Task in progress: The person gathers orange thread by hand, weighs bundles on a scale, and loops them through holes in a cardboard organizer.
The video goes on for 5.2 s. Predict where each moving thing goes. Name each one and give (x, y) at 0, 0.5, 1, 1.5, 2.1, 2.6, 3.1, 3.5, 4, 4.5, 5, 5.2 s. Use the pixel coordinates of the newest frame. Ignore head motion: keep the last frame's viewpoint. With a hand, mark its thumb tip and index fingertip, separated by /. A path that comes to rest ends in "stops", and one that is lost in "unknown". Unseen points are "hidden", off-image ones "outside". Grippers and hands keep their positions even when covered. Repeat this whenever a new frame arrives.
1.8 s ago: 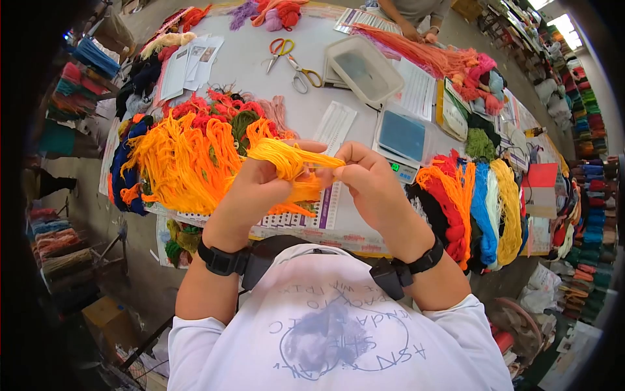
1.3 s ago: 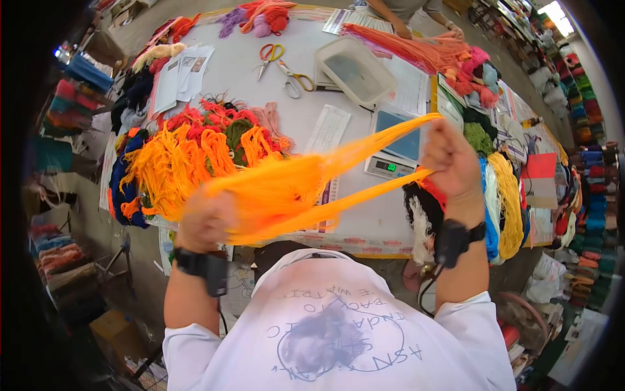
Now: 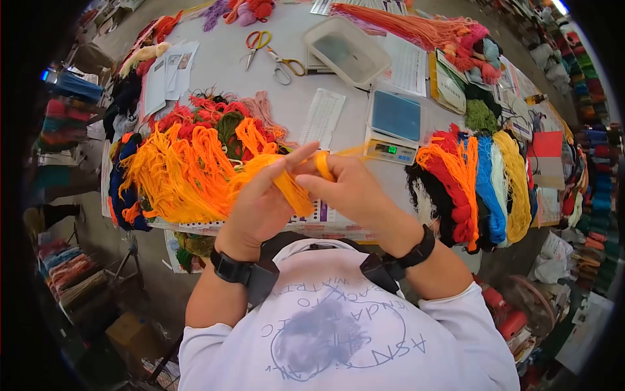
large yellow-orange thread hank: (259, 171) (244, 178) (216, 199) (197, 185) (215, 184) (224, 173) (239, 171) (243, 171) (213, 179) (119, 184) (191, 197) (198, 207)
small yellow-orange thread bundle: (337, 158) (320, 161) (328, 161) (524, 127) (513, 82) (394, 103) (398, 113) (397, 113) (397, 113) (472, 192) (304, 196) (291, 205)
left hand: (279, 155)/(314, 144) (273, 167)/(307, 153) (274, 201)/(299, 205) (120, 184)/(120, 189) (163, 175)/(167, 165) (181, 172)/(187, 163) (194, 155)/(201, 148) (201, 161)/(209, 153) (153, 165)/(155, 165) (43, 203)/(43, 196) (231, 222)/(233, 220) (241, 224)/(241, 221)
right hand: (304, 176)/(302, 176) (307, 179)/(309, 181) (356, 167)/(348, 166) (602, 112)/(597, 112) unknown

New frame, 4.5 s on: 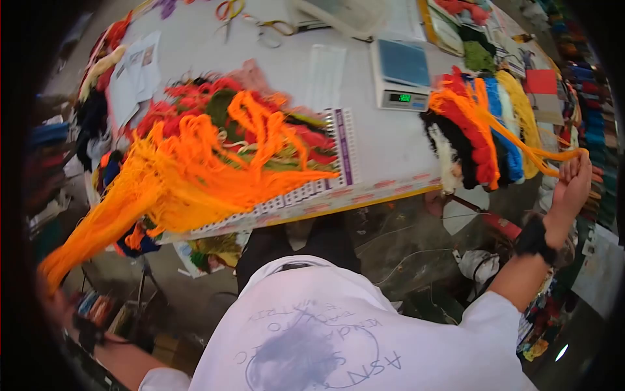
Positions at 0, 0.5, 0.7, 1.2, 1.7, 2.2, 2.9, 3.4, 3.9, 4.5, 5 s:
large yellow-orange thread hank: (112, 213) (199, 199) (210, 207) (201, 219) (206, 218) (191, 221) (203, 218) stops
small yellow-orange thread bundle: (513, 139) (331, 163) (317, 176) (324, 192) (316, 192) (307, 206) (282, 210) (261, 210) stops
right hand: (581, 153)/(576, 161) (294, 183)/(293, 188) (273, 201)/(274, 205) (265, 205)/(269, 206) (266, 220)/(267, 213) (268, 216)/(268, 208) (267, 215)/(262, 203) (267, 210)/(268, 204) stops

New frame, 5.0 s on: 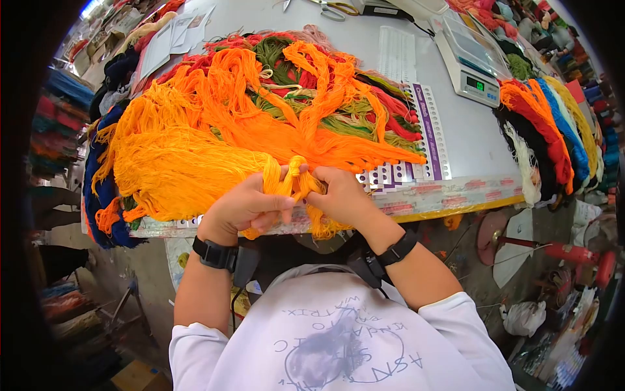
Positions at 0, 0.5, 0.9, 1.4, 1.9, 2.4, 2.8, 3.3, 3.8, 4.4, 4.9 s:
large yellow-orange thread hank: (195, 171) (179, 167) (179, 174) (177, 173) (166, 133) (165, 165) (157, 172) (124, 167) (168, 169) (165, 176) (212, 176)
small yellow-orange thread bundle: (305, 182) (272, 182) (260, 193) (246, 193) (225, 147) hidden hidden hidden hidden hidden hidden
small yellow-orange thread bundle: hidden hidden hidden hidden hidden hidden (275, 161) (526, 168) (387, 122) (476, 118) (449, 159)
left hand: (292, 200)/(303, 177) (201, 185)/(218, 183) (173, 197)/(182, 198) (153, 188)/(162, 188) (127, 81)/(137, 75) (152, 153)/(232, 110) (168, 156)/(246, 134) (76, 146)/(107, 107) (183, 130)/(275, 99) (90, 172)/(96, 154) (319, 193)/(318, 198)
right hand: (311, 196)/(318, 187) (313, 195)/(319, 189) (325, 177)/(327, 173) (317, 176)/(320, 172) (313, 198)/(315, 176) (286, 174)/(289, 153) (285, 154)/(282, 160) (581, 135)/(578, 136) (284, 173)/(294, 161) (564, 136)/(561, 136) (362, 162)/(354, 171)

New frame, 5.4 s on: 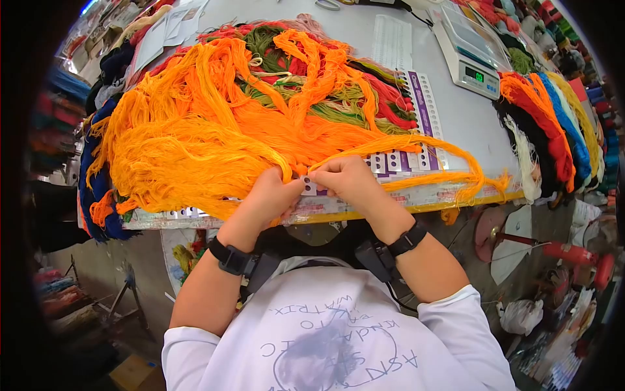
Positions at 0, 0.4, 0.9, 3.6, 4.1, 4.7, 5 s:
large yellow-orange thread hank: (200, 168) (206, 169) (197, 170) (183, 123) (162, 118) (158, 166) (159, 164)
small yellow-orange thread bundle: (410, 145) (406, 144) (399, 150) (240, 173) hidden hidden hidden
left hand: (304, 183)/(300, 187) (304, 181)/(303, 185) (284, 173)/(283, 174) (122, 129)/(133, 117) (167, 93)/(176, 74) (171, 160)/(249, 112) (178, 158)/(243, 118)
right hand: (313, 174)/(315, 181) (313, 190)/(316, 183) (316, 187)/(320, 172) (315, 189)/(319, 170) (310, 193)/(316, 177) (272, 193)/(285, 183) (272, 186)/(273, 184)

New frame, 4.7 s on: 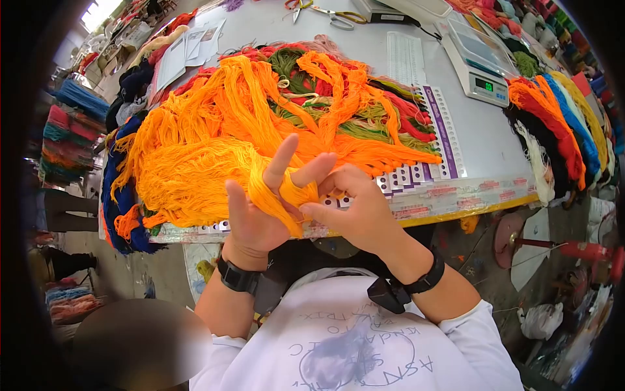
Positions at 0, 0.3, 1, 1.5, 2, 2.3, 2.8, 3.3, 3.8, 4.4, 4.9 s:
large yellow-orange thread hank: (205, 181) (205, 179) (157, 190) (233, 172) (243, 176) (243, 177) (247, 173) (247, 165) (246, 147) (250, 170) (246, 170)
small yellow-orange thread bundle: hidden hidden (535, 170) (477, 151) (452, 152) (449, 153) (453, 154) (452, 157) (434, 174) (408, 180) (358, 181)
left hand: (220, 176)/(291, 133) (226, 173)/(287, 138) (78, 180)/(78, 184) (343, 203)/(346, 198) (360, 191)/(356, 198) (359, 200)/(353, 204) (358, 196)/(357, 199) (359, 195)/(357, 196) (294, 167)/(307, 157) (363, 191)/(355, 179) (326, 177)/(317, 167)
right hand: (313, 206)/(324, 197) (313, 200)/(313, 198) (609, 162)/(608, 168) (406, 151)/(398, 160) (367, 180)/(367, 186) (364, 180)/(365, 185) (367, 188)/(369, 188) (369, 205)/(372, 189) (370, 203)/(370, 185) (373, 191)/(372, 171) (368, 191)/(372, 184)

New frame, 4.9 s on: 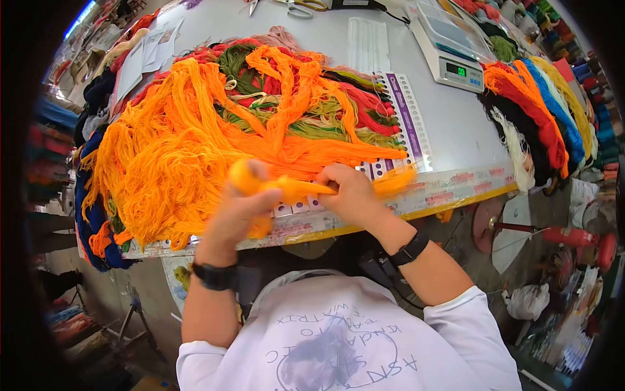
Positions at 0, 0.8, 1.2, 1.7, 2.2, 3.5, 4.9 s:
large yellow-orange thread hank: (186, 191) (177, 193) (140, 174) (171, 190) (161, 195) (214, 187) (193, 178)
small yellow-orange thread bundle: (308, 188) (267, 204) (206, 162) hidden hidden hidden hidden
small yellow-orange thread bundle: hidden hidden hidden hidden hidden (434, 142) (395, 176)
left hand: (270, 188)/(259, 179) (176, 210)/(177, 210) (86, 127)/(93, 122) (197, 168)/(250, 128) (161, 198)/(253, 142) (334, 190)/(331, 198) (251, 173)/(258, 165)
right hand: (323, 195)/(327, 187) (329, 174)/(329, 172) (320, 202)/(319, 181) (308, 195)/(309, 180) (279, 211)/(285, 206) (343, 174)/(341, 180) (337, 201)/(340, 182)

